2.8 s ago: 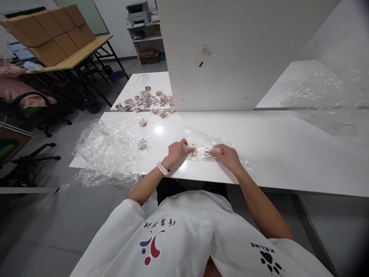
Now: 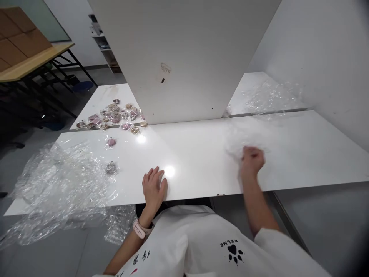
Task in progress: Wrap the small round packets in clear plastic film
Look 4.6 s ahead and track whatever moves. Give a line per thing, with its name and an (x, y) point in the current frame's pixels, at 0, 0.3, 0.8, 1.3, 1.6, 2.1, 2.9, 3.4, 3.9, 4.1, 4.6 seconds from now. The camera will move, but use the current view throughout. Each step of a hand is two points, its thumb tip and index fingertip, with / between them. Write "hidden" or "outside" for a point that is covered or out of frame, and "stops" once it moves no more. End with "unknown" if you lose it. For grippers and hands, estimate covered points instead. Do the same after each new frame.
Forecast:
clear plastic film sheet: hidden (178, 175) (170, 172) (182, 159) (193, 168) (192, 137) (180, 170) (186, 169) stops
left hand: (165, 177)/(164, 171) (158, 161)/(162, 158) (146, 166)/(161, 160) (134, 163)/(145, 161) (139, 162)/(142, 166) unknown

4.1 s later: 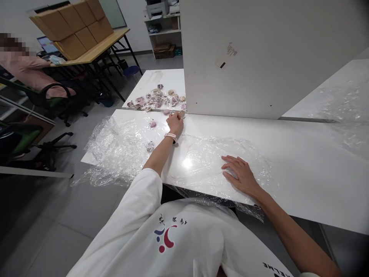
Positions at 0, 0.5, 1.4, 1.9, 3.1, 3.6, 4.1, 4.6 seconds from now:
clear plastic film sheet: (218, 166) (218, 166) (218, 166) (225, 167) (218, 159) (216, 161) (213, 152) (218, 152)
gold round packet: hidden hidden hidden (206, 172) (208, 161) (209, 164) (208, 153) (209, 151)
gold round packet: (182, 115) hidden hidden (218, 172) (220, 165) (221, 165) (218, 155) (217, 152)
right hand: (225, 173)/(223, 170) (225, 173)/(222, 171) (225, 170)/(223, 168) (239, 209)/(230, 199) (228, 167)/(223, 166) (233, 174)/(229, 171) (232, 151)/(233, 153) (232, 167)/(230, 160)

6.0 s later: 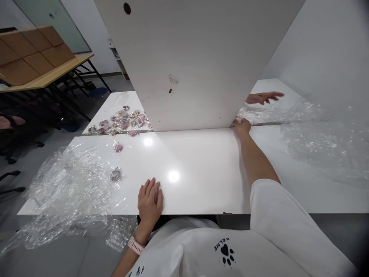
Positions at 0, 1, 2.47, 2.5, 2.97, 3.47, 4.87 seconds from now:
clear plastic film sheet: hidden hidden (175, 185) (178, 185) (178, 180) (178, 180) (189, 179)
left hand: (159, 191)/(160, 183) (159, 192)/(161, 183) (168, 190)/(167, 179) (172, 193)/(170, 181) (127, 151)/(124, 146) (135, 135)/(136, 129) (160, 209)/(161, 209)
right hand: (233, 117)/(235, 119) (241, 125)/(240, 118) (194, 198)/(194, 192) (194, 191)/(195, 186) (179, 184)/(176, 173) (182, 180)/(179, 170) (220, 219)/(222, 218)

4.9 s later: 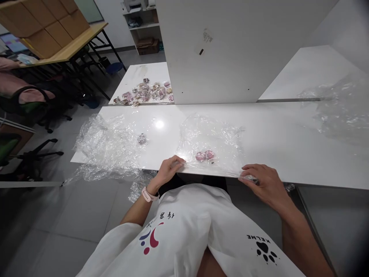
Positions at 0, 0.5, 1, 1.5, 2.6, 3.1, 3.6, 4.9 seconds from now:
clear plastic film sheet: (210, 145) (213, 141) (212, 140) (208, 138) (208, 142) (211, 139) (226, 152) (272, 90)
pink round packet: (201, 156) (201, 156) (197, 152) (197, 145) (199, 142) (204, 135) hidden hidden
pink round packet: (209, 155) (209, 155) (209, 151) (209, 146) (210, 143) (211, 140) hidden hidden
left hand: (184, 164)/(184, 166) (184, 145)/(185, 142) (195, 160)/(198, 147) (192, 141)/(191, 140) (188, 141)/(193, 132) (200, 134)/(201, 127) (217, 149)/(220, 148) (186, 156)/(187, 148)
right hand: (240, 176)/(240, 178) (241, 151)/(241, 146) (214, 163)/(211, 148) (222, 144)/(220, 147) (227, 141)/(226, 137) (215, 148)/(216, 144) (223, 154)/(225, 144) unknown

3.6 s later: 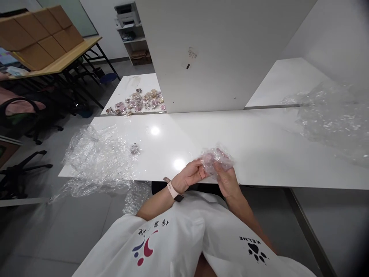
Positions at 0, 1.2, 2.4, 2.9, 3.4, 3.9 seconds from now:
clear plastic film sheet: (216, 161) (254, 100) hidden hidden hidden hidden
clear plastic film sheet: hidden hidden (360, 125) (190, 151) (186, 144) (195, 148)
left hand: (208, 158)/(211, 156) (179, 165)/(179, 157) (197, 165)/(201, 163) (166, 152)/(175, 152) (182, 163)/(174, 154) (186, 160)/(182, 158)

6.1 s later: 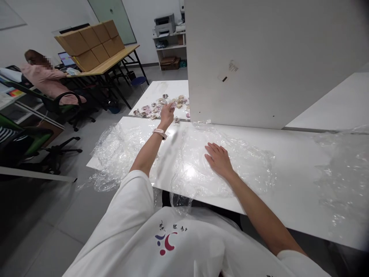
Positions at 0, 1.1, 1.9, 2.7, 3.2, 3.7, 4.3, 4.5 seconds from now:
clear plastic film sheet: (216, 162) (233, 170) (244, 163) (225, 173) (217, 168) (219, 170) (230, 175) (232, 187)
pink round packet: hidden (212, 181) (212, 181) (222, 179) (223, 173) (221, 171) hidden hidden
pink and silver round packet: (172, 106) (211, 166) hidden (205, 171) (207, 165) (207, 165) hidden hidden
left hand: (175, 109)/(176, 107) (178, 186)/(184, 186) (211, 164)/(223, 161) (199, 162)/(202, 159) (198, 155)/(198, 155) (194, 167)/(197, 152) (222, 176)/(229, 173) (227, 181)/(228, 184)
right hand: (207, 154)/(205, 147) (228, 204)/(225, 205) (251, 181)/(251, 172) (234, 178)/(235, 172) (237, 167)/(237, 171) (229, 180)/(227, 174) (247, 183)/(236, 177) (237, 195)/(236, 176)

